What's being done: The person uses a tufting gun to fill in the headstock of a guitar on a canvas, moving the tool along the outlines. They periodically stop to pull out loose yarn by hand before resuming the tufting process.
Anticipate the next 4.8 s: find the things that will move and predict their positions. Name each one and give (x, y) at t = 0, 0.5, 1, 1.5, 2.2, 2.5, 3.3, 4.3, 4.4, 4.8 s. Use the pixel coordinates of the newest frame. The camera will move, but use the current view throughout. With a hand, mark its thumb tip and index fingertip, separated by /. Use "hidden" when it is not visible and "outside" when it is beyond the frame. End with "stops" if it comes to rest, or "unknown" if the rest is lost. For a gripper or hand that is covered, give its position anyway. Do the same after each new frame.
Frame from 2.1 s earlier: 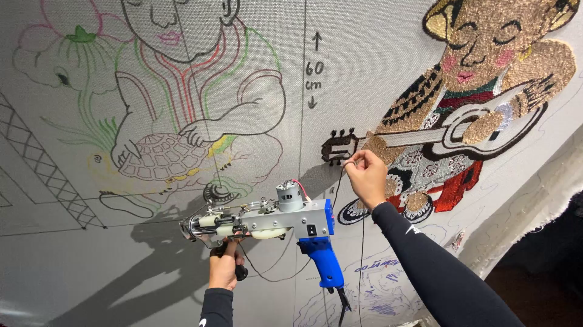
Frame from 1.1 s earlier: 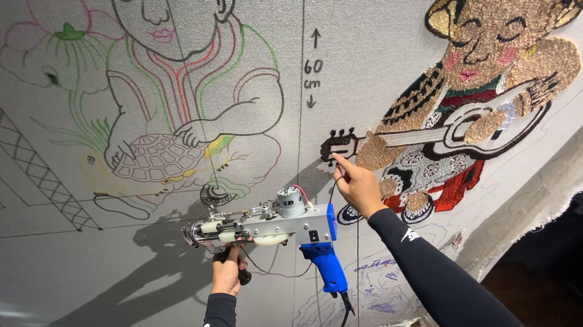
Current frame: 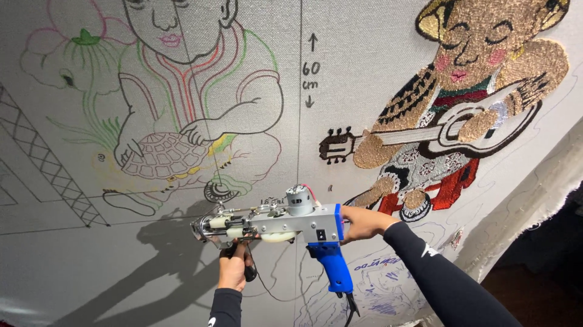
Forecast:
silver and blue tufting gun: (286, 223) (347, 206) (400, 208) (427, 211) (442, 203) (439, 203) (408, 199) (392, 200) (393, 201) (398, 201)
left hand: (244, 241)/(248, 242) (287, 213)/(296, 218) (332, 202)/(334, 204) (359, 204)/(360, 207) (376, 191)/(373, 192) (374, 192)/(373, 192) (357, 184)/(356, 186) (348, 175)/(348, 180) stops
right hand: (338, 240)/(328, 219) (367, 236)/(355, 238) (412, 238)/(403, 244) (436, 244)/(432, 248) (445, 234)/(441, 237) (442, 233)/(442, 235) (405, 226)/(411, 230) (389, 226)/(393, 235) stops

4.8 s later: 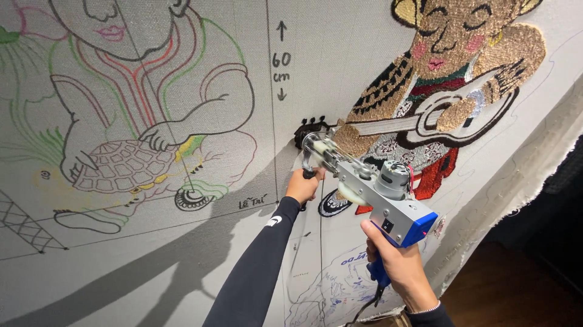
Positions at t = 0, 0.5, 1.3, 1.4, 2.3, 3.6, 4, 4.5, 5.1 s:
silver and blue tufting gun: (372, 196) (382, 200) (416, 205) (413, 205) (382, 197) (411, 201) (411, 202) (409, 200) (389, 194)
left hand: (323, 170)/(325, 173) (328, 172)/(328, 173) (358, 192)/(353, 195) (355, 194)/(350, 188) (333, 179)/(333, 179) (349, 188)/(347, 187) (353, 188)/(348, 186) (353, 188)/(347, 186) (339, 181)/(338, 181)
right hand: (366, 225)/(369, 231) (378, 228)/(381, 233) (428, 241)/(424, 242) (424, 240)/(421, 242) (382, 228)/(386, 232) (419, 234)/(413, 234) (421, 236)/(415, 236) (419, 233)/(415, 235) (391, 226)/(395, 232)

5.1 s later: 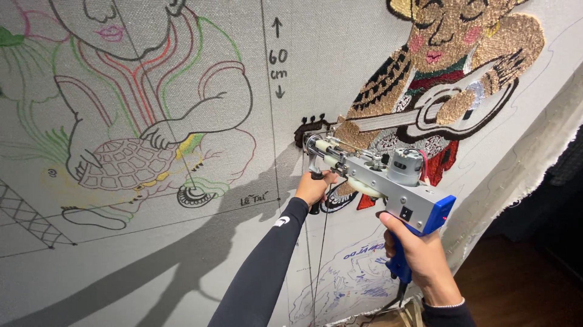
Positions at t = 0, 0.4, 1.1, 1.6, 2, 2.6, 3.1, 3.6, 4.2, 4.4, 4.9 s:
silver and blue tufting gun: (383, 187) (374, 188) (372, 186) (375, 185) (377, 187) (386, 187) (418, 191) (413, 195) (408, 191) (405, 192) (375, 184)
left hand: (335, 175)/(335, 176) (328, 173)/(328, 174) (324, 168)/(327, 174) (323, 164)/(327, 168) (326, 164)/(328, 165) (334, 169)/(331, 164) (351, 183)/(352, 182) (352, 183)/(352, 183) (352, 185)/(351, 188) (349, 185)/(351, 185) (332, 172)/(335, 174)
right hand: (384, 217)/(388, 223) (371, 219)/(374, 225) (369, 215)/(371, 220) (371, 214)/(374, 219) (373, 215)/(375, 221) (386, 217)/(387, 220) (428, 229)/(422, 232) (423, 228)/(413, 230) (417, 226)/(412, 230) (414, 226)/(413, 232) (376, 217)/(382, 223)

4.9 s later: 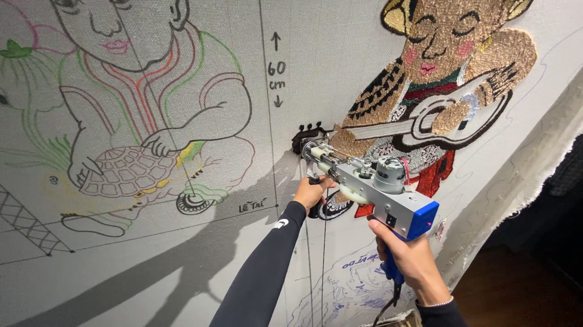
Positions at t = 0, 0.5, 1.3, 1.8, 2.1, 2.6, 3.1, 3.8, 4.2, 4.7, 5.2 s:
silver and blue tufting gun: (372, 193) (369, 195) (376, 197) (400, 200) (418, 207) (426, 206) (429, 210) (423, 210) (425, 211) (420, 208) (410, 205)
left hand: (330, 180)/(333, 182) (331, 178)/(332, 180) (334, 177)/(330, 176) (344, 185)/(343, 182) (354, 191)/(356, 194) (346, 193)/(348, 186) (307, 154)/(301, 152) (312, 173)/(308, 177) (307, 153)/(303, 153) (341, 193)/(332, 184) (353, 199)/(350, 204)
right hand: (372, 225)/(378, 232) (368, 225)/(373, 232) (374, 225)/(378, 233) (406, 231)/(405, 235) (427, 242)/(424, 244) (433, 243)/(419, 235) (437, 245)/(429, 241) (432, 245)/(420, 242) (434, 245)/(428, 245) (432, 243)/(425, 245) (425, 242)/(406, 236)

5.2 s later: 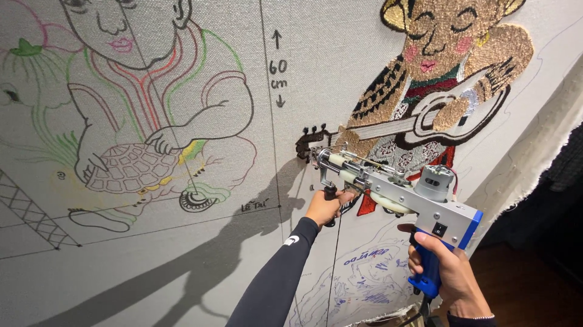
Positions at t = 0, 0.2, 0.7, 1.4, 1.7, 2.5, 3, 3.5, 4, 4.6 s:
silver and blue tufting gun: (407, 200) (406, 199) (386, 194) (371, 195) (373, 196) (377, 195) (377, 198) (426, 206) (406, 198) (396, 195)
left hand: (351, 195)/(349, 200) (349, 198)/(344, 202) (337, 187)/(334, 184) (325, 176)/(324, 180) (325, 175)/(324, 179) (328, 173)/(327, 178) (326, 177)/(326, 176) (359, 189)/(361, 193) (349, 189)/(349, 190) (345, 187)/(344, 191)
right hand: (420, 235)/(403, 230) (418, 234)/(406, 232) (391, 226)/(391, 228) (369, 225)/(369, 231) (370, 225)/(370, 231) (376, 226)/(375, 229) (377, 228)/(379, 232) (435, 242)/(425, 239) (419, 235)/(415, 242) (405, 228)/(397, 232)

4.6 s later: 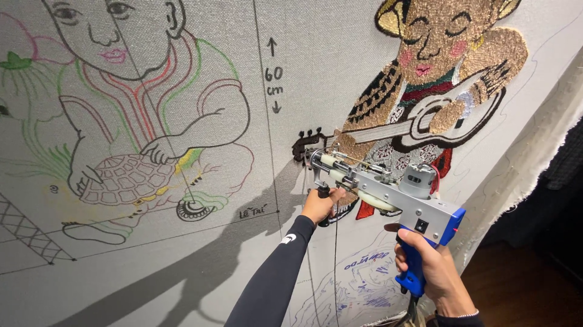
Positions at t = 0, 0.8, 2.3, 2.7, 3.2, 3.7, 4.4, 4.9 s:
silver and blue tufting gun: (394, 199) (371, 197) (411, 200) (411, 198) (407, 197) (386, 195) (376, 197) (377, 194)
left hand: (343, 192)/(342, 195) (331, 181)/(328, 180) (349, 190)/(352, 192) (354, 191)/(349, 189) (355, 194)/(351, 193) (341, 187)/(340, 187) (334, 184)/(331, 185) (334, 180)/(332, 181)
right hand: (404, 232)/(395, 236) (374, 226)/(376, 232) (425, 236)/(416, 239) (427, 234)/(419, 242) (423, 233)/(415, 244) (395, 229)/(394, 233) (379, 227)/(375, 231) (378, 224)/(377, 229)

